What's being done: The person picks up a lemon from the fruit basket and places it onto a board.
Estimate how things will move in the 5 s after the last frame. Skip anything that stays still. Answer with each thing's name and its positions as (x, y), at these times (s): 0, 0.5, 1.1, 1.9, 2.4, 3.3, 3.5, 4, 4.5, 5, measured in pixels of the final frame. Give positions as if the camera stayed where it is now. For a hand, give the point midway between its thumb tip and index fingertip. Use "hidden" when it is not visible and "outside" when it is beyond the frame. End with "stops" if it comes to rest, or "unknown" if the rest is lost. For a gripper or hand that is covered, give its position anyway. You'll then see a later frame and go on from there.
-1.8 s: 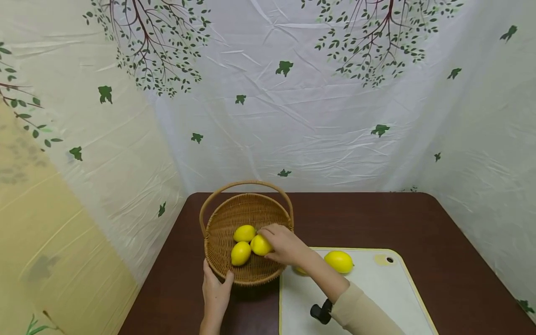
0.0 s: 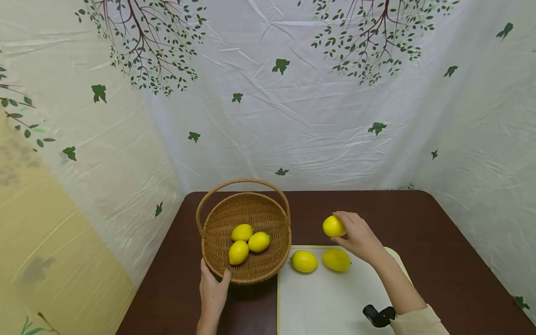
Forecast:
yellow lemon: (334, 226) (354, 236) (368, 254) (370, 260) stops
right hand: (340, 227) (359, 235) (373, 252) (374, 258) (369, 257) (361, 250) (357, 246) (340, 237) (315, 233) (287, 240)

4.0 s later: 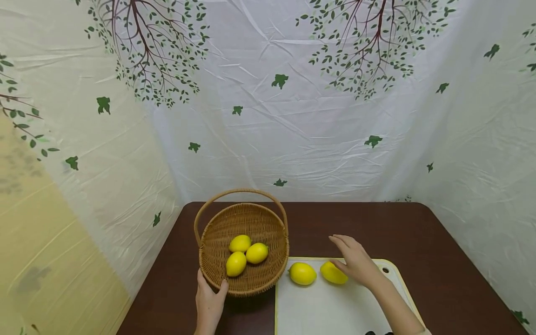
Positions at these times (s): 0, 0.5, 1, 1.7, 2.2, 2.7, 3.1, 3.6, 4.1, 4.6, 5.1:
left hand: (221, 270) (222, 270) (223, 271) (223, 272) (223, 277) (224, 279) stops
right hand: (337, 247) (313, 243) (284, 250) (272, 255) (269, 259) (267, 254) (269, 253) (268, 255) (270, 256) (272, 252) (265, 248)

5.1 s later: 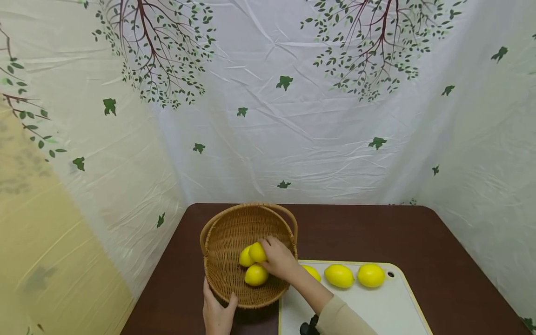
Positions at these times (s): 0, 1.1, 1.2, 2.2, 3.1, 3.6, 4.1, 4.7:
yellow lemon: (258, 252) (283, 247) (285, 247) (306, 271) (310, 297) (309, 303) stops
right hand: (269, 250) (292, 245) (294, 245) (314, 268) (320, 294) (318, 299) stops

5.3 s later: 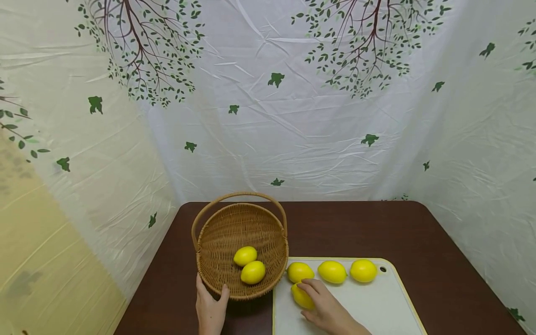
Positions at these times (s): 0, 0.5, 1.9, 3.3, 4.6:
yellow lemon: (302, 295) (302, 297) (285, 278) stops
yellow lemon: (253, 273) (253, 273) (253, 273) (243, 264) (245, 263)
right hand: (307, 297) (306, 295) (291, 291) (249, 260) (254, 263)

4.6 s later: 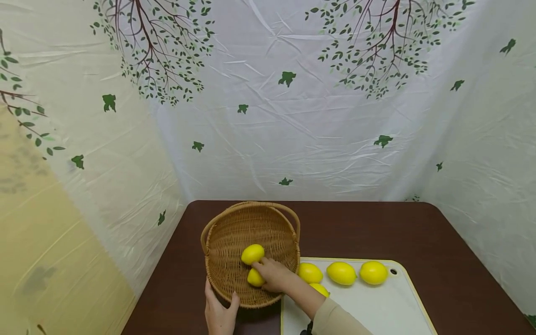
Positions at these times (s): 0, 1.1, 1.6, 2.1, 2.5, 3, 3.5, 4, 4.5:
yellow lemon: (256, 276) (256, 272) (256, 272) (265, 269) (280, 264) (309, 259) (335, 267) (349, 294) (347, 313)
right hand: (266, 276) (266, 270) (268, 269) (274, 264) (287, 261) (316, 256) (341, 263) (354, 290) (352, 308)

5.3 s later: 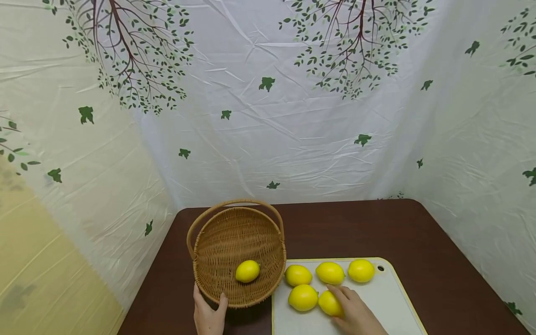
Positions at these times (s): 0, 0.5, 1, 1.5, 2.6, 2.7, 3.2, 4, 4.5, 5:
yellow lemon: (331, 303) (329, 298) (327, 298) (328, 293) stops
right hand: (337, 299) (337, 296) (330, 296) (321, 285) (268, 266) (265, 266) (254, 268) (252, 275) (254, 276) (254, 271)

